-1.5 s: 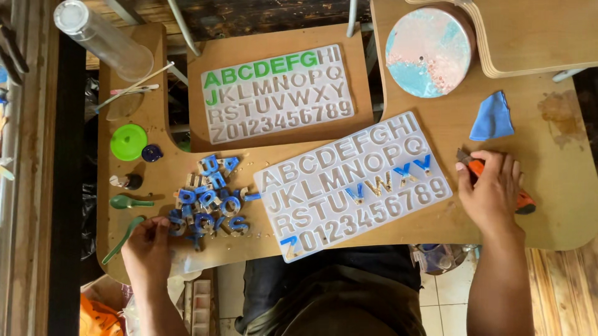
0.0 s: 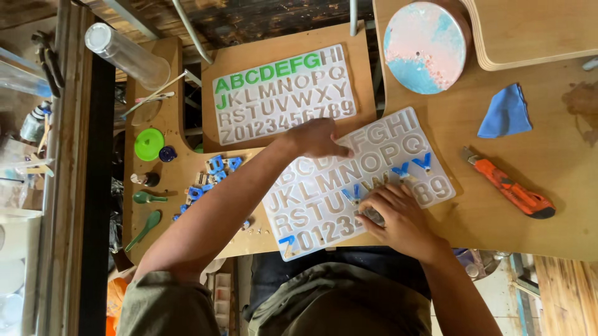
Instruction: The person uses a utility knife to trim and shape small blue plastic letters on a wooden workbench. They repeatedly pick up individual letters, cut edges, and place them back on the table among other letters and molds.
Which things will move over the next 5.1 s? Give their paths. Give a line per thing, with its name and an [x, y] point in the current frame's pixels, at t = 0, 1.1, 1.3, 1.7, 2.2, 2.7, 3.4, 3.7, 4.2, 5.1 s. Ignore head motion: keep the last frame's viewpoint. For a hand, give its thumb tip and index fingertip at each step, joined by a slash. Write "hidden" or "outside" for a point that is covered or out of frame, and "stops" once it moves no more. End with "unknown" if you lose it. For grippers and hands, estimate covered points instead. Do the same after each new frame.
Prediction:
translucent silicone alphabet mold with blue letters: [355, 183] [345, 176] [347, 179] [348, 178] [348, 178] [342, 186] stops
blue resin letter V: [352, 193] [344, 180] [350, 185] [349, 187] [364, 194] [365, 226] [341, 277] [344, 277] [340, 282] [341, 269]
left hand: [356, 156]/[324, 142] [336, 169]/[353, 150] [340, 171]/[346, 166] [337, 166]/[344, 162] [336, 164]/[352, 155] [320, 188]/[339, 172] [305, 308]/[303, 306] [313, 321]/[304, 306] [302, 333]/[301, 313] [305, 299]/[320, 282]
right hand: [357, 215]/[366, 214] [349, 196]/[358, 186] [348, 197]/[361, 183] [347, 196]/[351, 178] [356, 203]/[365, 190] [367, 236]/[368, 224] [343, 294]/[347, 280] [348, 295]/[352, 278] [350, 299]/[355, 285] [350, 280]/[342, 265]

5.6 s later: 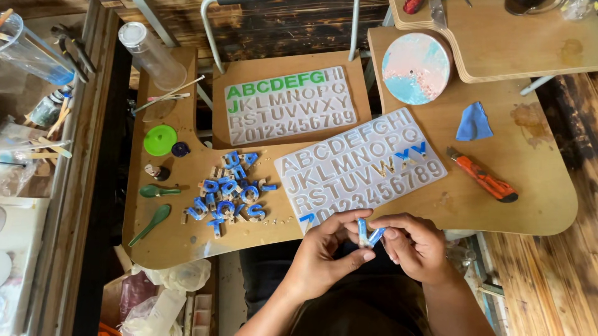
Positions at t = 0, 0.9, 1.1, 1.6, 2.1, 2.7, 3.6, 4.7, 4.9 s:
blue resin letter V: [368, 234] [368, 236] [367, 235] [358, 238] [355, 227] [352, 219] [342, 226] [339, 228] [346, 226]
orange utility knife: [482, 175] [482, 175] [482, 175] [472, 167] [482, 173] [391, 211] [376, 230] [380, 227] [396, 228]
left hand: [372, 255]/[370, 214] [372, 253]/[368, 215] [368, 249]/[369, 215] [361, 247]/[360, 237] [359, 232]/[374, 223] [359, 224]/[370, 213] [360, 246]/[354, 202] [356, 240]/[349, 212] [345, 238]/[362, 209]
right hand: [390, 231]/[374, 225] [390, 232]/[375, 224] [390, 231]/[373, 226] [451, 173]/[473, 144] [476, 177]/[484, 163] [370, 215]/[364, 206] [366, 240]/[363, 216] [371, 238]/[367, 212] [369, 234]/[369, 208]

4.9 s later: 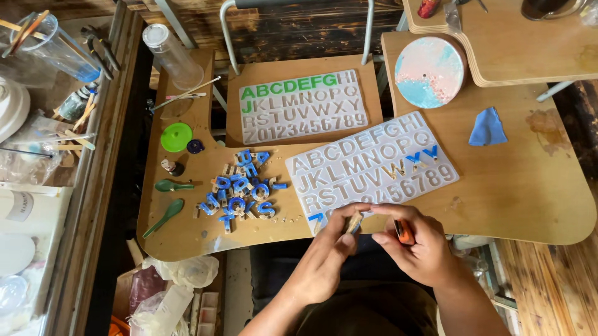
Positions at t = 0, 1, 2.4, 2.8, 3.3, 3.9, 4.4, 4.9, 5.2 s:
blue resin letter V: [353, 224] [353, 226] [365, 242] [365, 241] [358, 221] [361, 220] [358, 220] [344, 221] [344, 214]
orange utility knife: [404, 231] [399, 232] hidden hidden [398, 244] [393, 240] [391, 231] [412, 200] [411, 205]
left hand: [351, 235]/[369, 208] [357, 257]/[372, 214] [376, 251]/[380, 230] [374, 251]/[375, 230] [359, 228]/[358, 229] [356, 220]/[353, 233] [358, 234]/[362, 195] [332, 227]/[356, 224] [340, 223]/[358, 215]
right hand: [376, 234]/[377, 209] [401, 240]/[385, 220] [380, 247]/[390, 260] [378, 250]/[386, 258] [378, 234]/[372, 216] [375, 231]/[362, 202] [361, 237]/[362, 204] [408, 199]/[410, 179] [413, 192]/[404, 184]

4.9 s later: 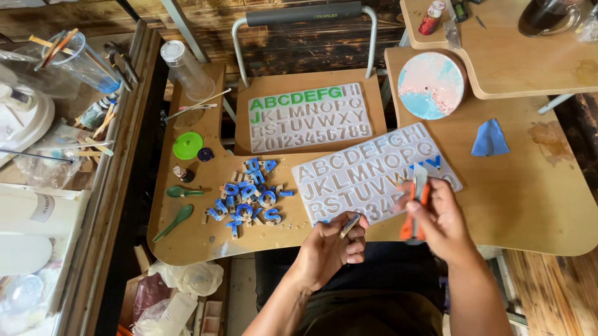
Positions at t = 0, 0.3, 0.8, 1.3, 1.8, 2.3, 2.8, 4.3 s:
blue resin letter V: [349, 225] [350, 218] [355, 217] [362, 229] [362, 234] [360, 239] [358, 241] [356, 243]
orange utility knife: [416, 204] [416, 211] [405, 233] [397, 252] [396, 254] [394, 257] stops
left hand: [338, 230]/[362, 228] [346, 226]/[364, 219] [354, 229]/[370, 220] [380, 253]/[374, 221] [378, 256]/[370, 228] [375, 258]/[366, 232] [372, 258]/[363, 233] [371, 259]/[360, 234]
right hand: [412, 205]/[414, 186] [417, 198]/[408, 191] [394, 248]/[392, 213] [388, 262]/[385, 236] [386, 264]/[384, 237] [384, 263]/[383, 239] [382, 265]/[379, 237] [378, 268]/[380, 236]

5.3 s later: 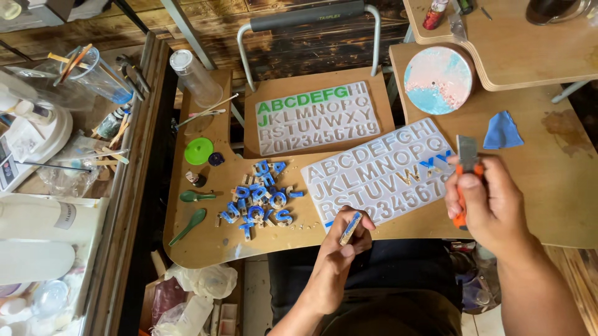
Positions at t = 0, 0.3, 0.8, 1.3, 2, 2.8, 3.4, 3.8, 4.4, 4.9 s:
blue resin letter V: [350, 228] [353, 230] [361, 250] [363, 251] [357, 206] [359, 219] [361, 229] [358, 232] stops
orange utility knife: [465, 184] [456, 208] [402, 274] [396, 270] [409, 207] [390, 238] [392, 243] [387, 241] [386, 239] [389, 222]
left hand: [352, 247]/[370, 232] [355, 254]/[374, 232] [388, 298]/[376, 233] [378, 278]/[376, 235] [376, 234]/[372, 197] [384, 244]/[375, 209] [379, 248]/[372, 220] [375, 247]/[369, 225] [372, 247]/[365, 221] [370, 236]/[366, 223]
right hand: [466, 178]/[453, 168] [441, 227]/[441, 191] [392, 283]/[380, 242] [384, 279]/[375, 236] [409, 222]/[396, 188] [411, 241]/[386, 223] [408, 246]/[388, 228] [404, 243]/[386, 225] [400, 239]/[384, 221] [399, 222]/[388, 206]

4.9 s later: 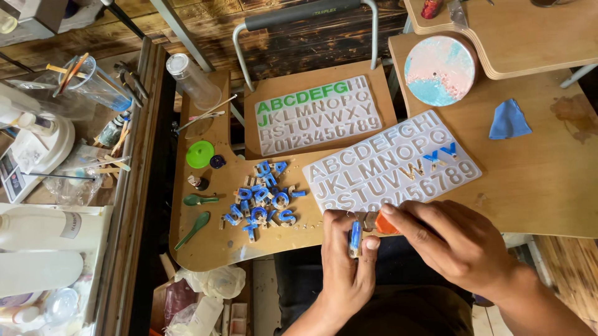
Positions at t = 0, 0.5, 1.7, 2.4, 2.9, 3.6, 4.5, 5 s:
blue resin letter V: [355, 238] [380, 254] [387, 257] [372, 237] [371, 240] [366, 247] [368, 257] [365, 260]
orange utility knife: [389, 224] [432, 251] [439, 241] [428, 254] [434, 241] [422, 247] [409, 254] [411, 254]
left hand: [369, 239]/[365, 225] [389, 268]/[385, 234] [398, 273]/[390, 234] [382, 249]/[375, 229] [376, 248]/[361, 237] [358, 255]/[383, 239] [383, 261]/[378, 232] [388, 262]/[377, 238]
right hand: [399, 223]/[386, 208] [397, 254]/[394, 236] [404, 242]/[403, 237] [396, 257]/[392, 235] [397, 244]/[393, 233] [422, 269]/[403, 222] [403, 262]/[393, 227] [410, 267]/[396, 227]

